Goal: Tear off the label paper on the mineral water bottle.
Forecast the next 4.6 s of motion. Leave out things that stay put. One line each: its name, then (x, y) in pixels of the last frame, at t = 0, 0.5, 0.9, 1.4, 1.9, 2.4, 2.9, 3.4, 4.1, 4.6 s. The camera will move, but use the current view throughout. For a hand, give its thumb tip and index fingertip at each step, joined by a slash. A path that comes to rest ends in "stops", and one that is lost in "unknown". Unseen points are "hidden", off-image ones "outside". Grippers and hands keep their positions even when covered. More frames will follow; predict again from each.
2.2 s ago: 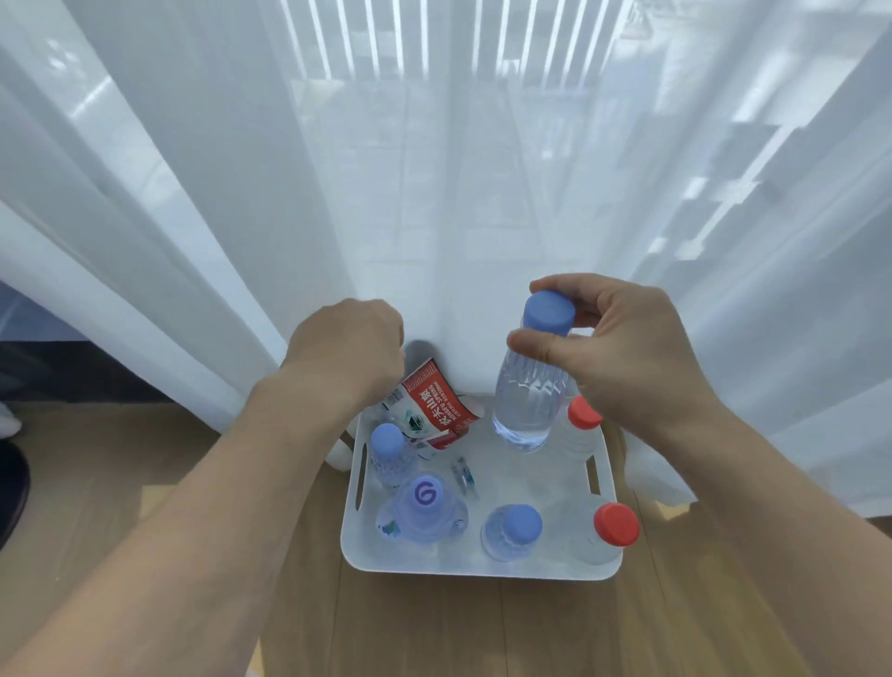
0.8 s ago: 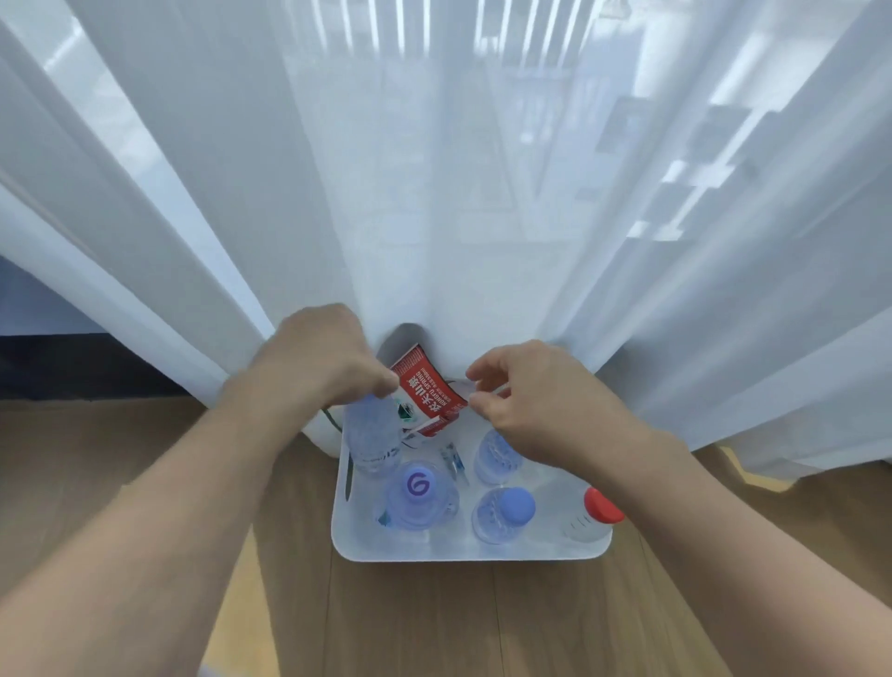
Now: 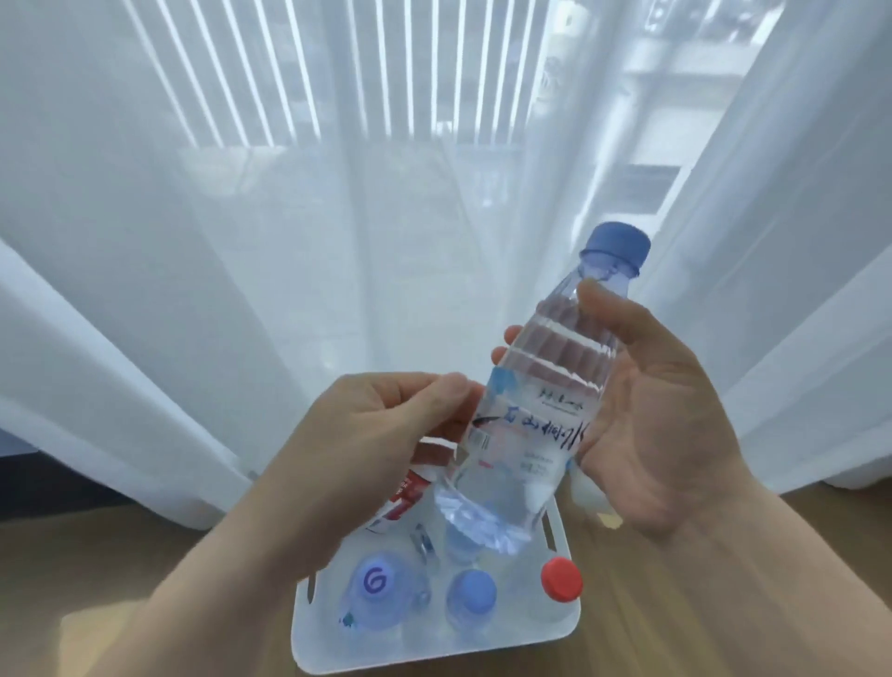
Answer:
small blue-capped water bottle: (541, 398) (509, 397) (506, 397) (512, 423) (474, 407) (528, 353) (491, 376) (516, 365) (469, 415) (468, 467)
white and blue bottle label: (527, 426) (499, 439) (498, 438) (489, 411) (380, 367) (418, 400) (428, 433) (360, 428) (328, 516) (324, 511)
left hand: (469, 379)/(502, 407) (477, 385)/(476, 387) (463, 373)/(467, 368) (446, 356)/(447, 334) (312, 300)/(305, 287) (353, 366)/(371, 356) (422, 370)/(444, 356) (370, 405)/(370, 408) (353, 473)/(356, 468) (360, 432)/(347, 417)
right hand: (587, 297)/(543, 308) (521, 301)/(494, 329) (534, 290)/(488, 323) (519, 296)/(508, 324) (487, 302)/(494, 331) (489, 304)/(518, 313) (472, 327)/(478, 318) (477, 321)/(496, 314) (437, 401)/(463, 377) (453, 478)/(462, 449)

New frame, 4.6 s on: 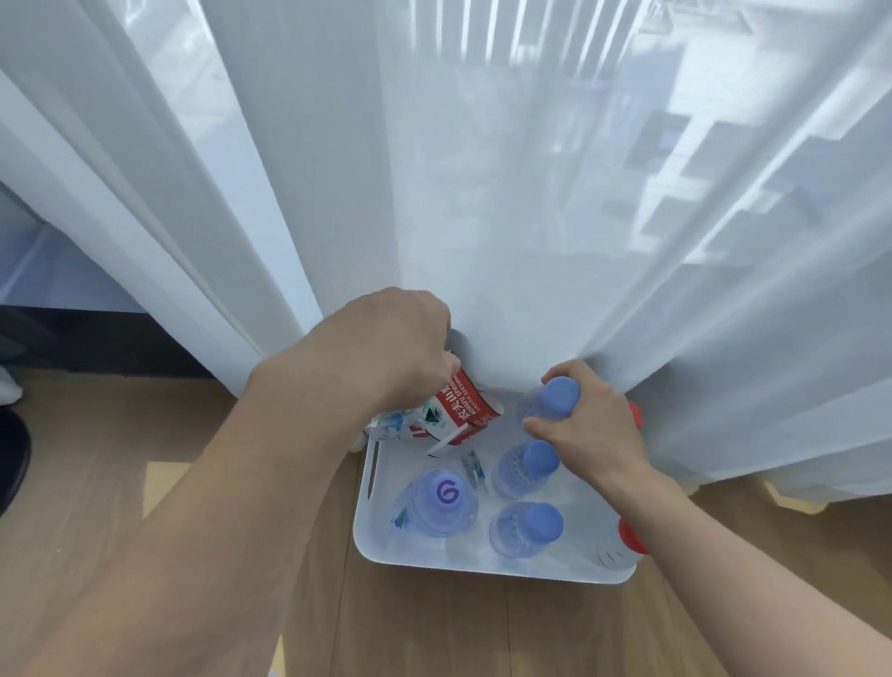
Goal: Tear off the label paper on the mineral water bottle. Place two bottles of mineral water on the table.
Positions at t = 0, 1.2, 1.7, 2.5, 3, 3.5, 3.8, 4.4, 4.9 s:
small blue-capped water bottle: (544, 406) (529, 420) (529, 420) (529, 420) (529, 420) hidden hidden hidden hidden
red-capped ribbed water bottle: (630, 419) (630, 419) (630, 419) (671, 362) hidden hidden hidden hidden hidden
red-capped ribbed water bottle: (617, 543) (617, 543) (617, 543) (772, 449) hidden hidden hidden hidden hidden
left hand: (457, 346)/(439, 331) (463, 362)/(471, 350) (572, 450)/(583, 402) (679, 380)/(653, 349) unknown
right hand: (531, 414)/(543, 386) (559, 377)/(564, 360) (602, 580)/(611, 512) (713, 469)/(727, 419) unknown

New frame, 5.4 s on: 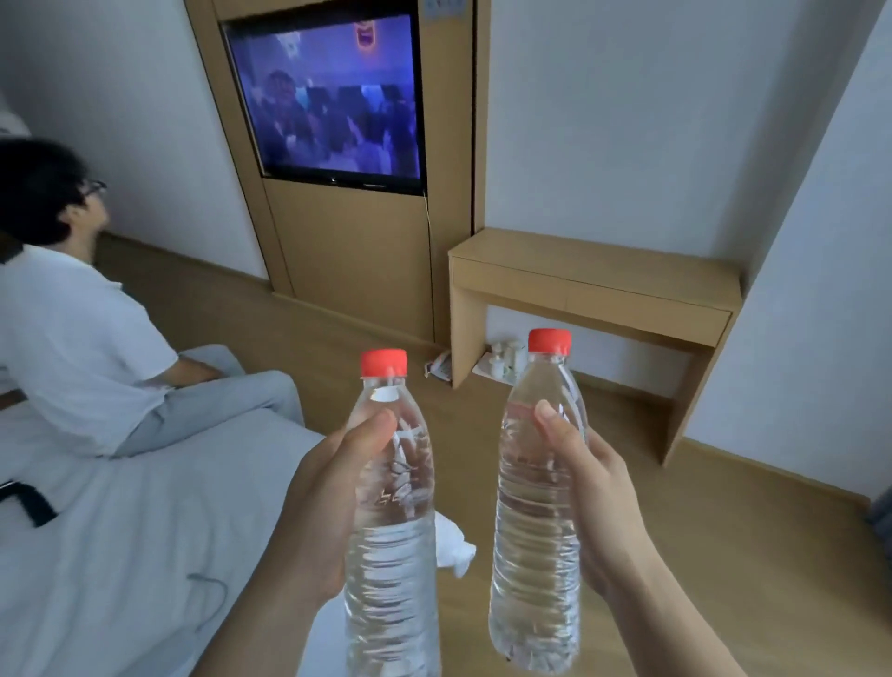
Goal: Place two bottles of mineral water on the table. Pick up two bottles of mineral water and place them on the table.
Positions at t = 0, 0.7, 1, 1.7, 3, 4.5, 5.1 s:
red-capped ribbed water bottle: (390, 528) (543, 377) (537, 320) (514, 272) (560, 250) (577, 249) (577, 249)
red-capped ribbed water bottle: (539, 503) (625, 313) (586, 258) (544, 216) (572, 194) (580, 190) hidden
left hand: (403, 416)/(420, 434) (573, 276)/(569, 285) (559, 239)/(562, 249) (533, 202)/(534, 209) (569, 195)/(566, 200) (563, 216)/(566, 213) (647, 218)/(648, 217)
right hand: (534, 422)/(514, 436) (615, 286)/(601, 299) (583, 242)/(576, 249) (543, 198)/(538, 214) (566, 192)/(576, 201) (590, 214)/(588, 213) (677, 234)/(680, 231)

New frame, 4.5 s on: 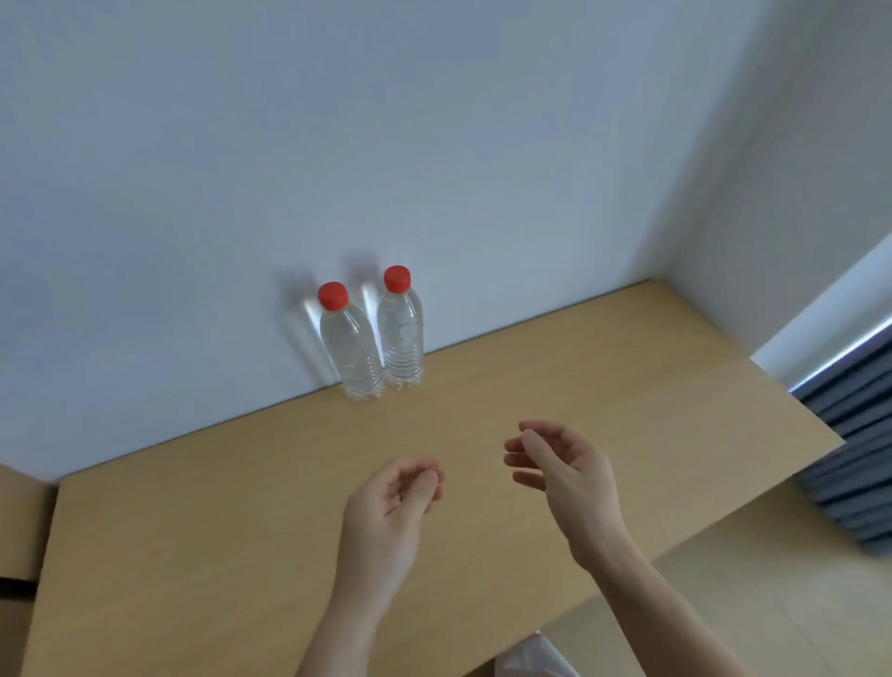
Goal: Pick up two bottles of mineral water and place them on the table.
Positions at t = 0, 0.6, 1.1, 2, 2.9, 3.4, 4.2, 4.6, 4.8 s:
left hand: (429, 480)/(445, 474) outside unknown
right hand: (527, 434)/(514, 430) outside unknown

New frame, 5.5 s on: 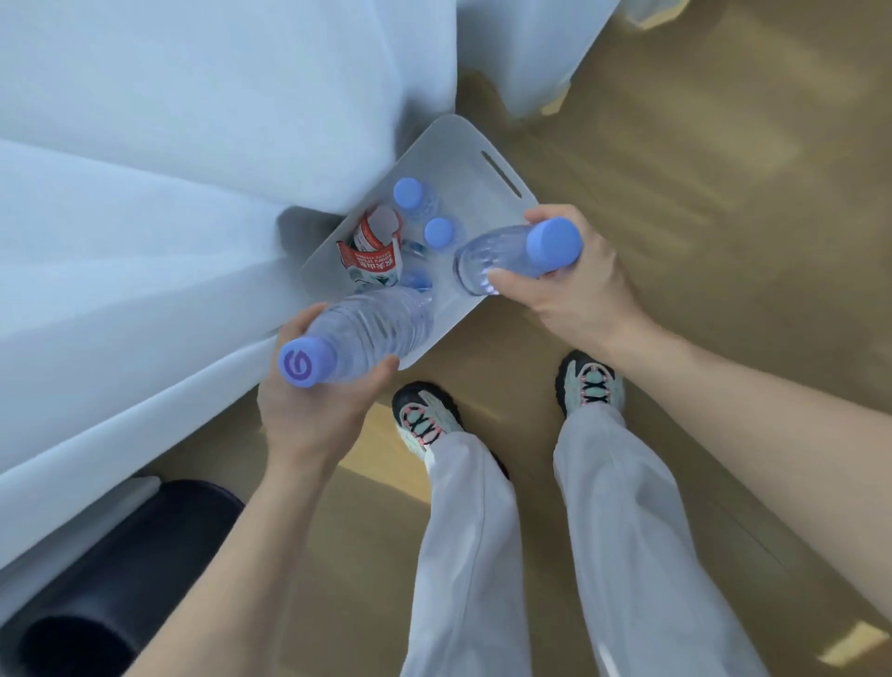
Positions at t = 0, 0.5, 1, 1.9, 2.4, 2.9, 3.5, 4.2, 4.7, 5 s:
large water bottle with purple logo cap: (360, 335) hidden hidden hidden hidden hidden hidden hidden outside outside
small blue-capped water bottle: (516, 255) hidden hidden hidden hidden hidden hidden hidden outside outside

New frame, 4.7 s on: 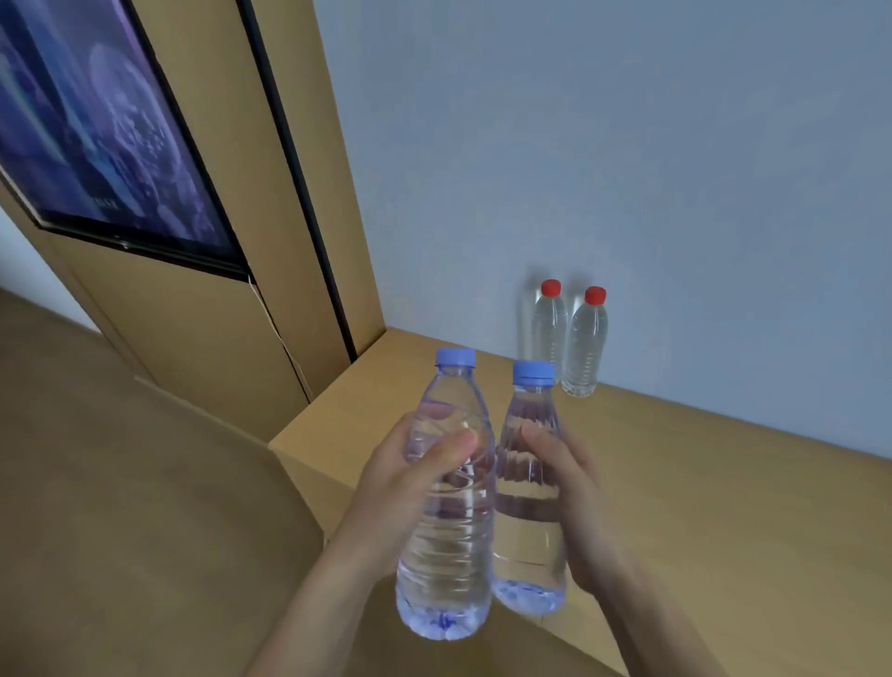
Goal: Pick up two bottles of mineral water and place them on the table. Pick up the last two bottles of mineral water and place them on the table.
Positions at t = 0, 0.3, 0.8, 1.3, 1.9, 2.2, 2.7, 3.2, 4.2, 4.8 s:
large water bottle with purple logo cap: (449, 500) (530, 417) (524, 357) (545, 364) (546, 364) (546, 364) hidden hidden hidden hidden
small blue-capped water bottle: (530, 491) (594, 411) (570, 361) (577, 362) (583, 364) (583, 364) hidden hidden hidden hidden
left hand: (478, 441)/(465, 417) (568, 399)/(545, 376) (546, 358)/(526, 343) (557, 371)/(542, 356) (564, 359)/(538, 335) (636, 359)/(634, 356) unknown
right hand: (518, 437)/(495, 430) (577, 383)/(579, 371) (555, 360)/(571, 346) (562, 361)/(585, 353) (570, 365)/(620, 365) (680, 415)/(699, 411) unknown

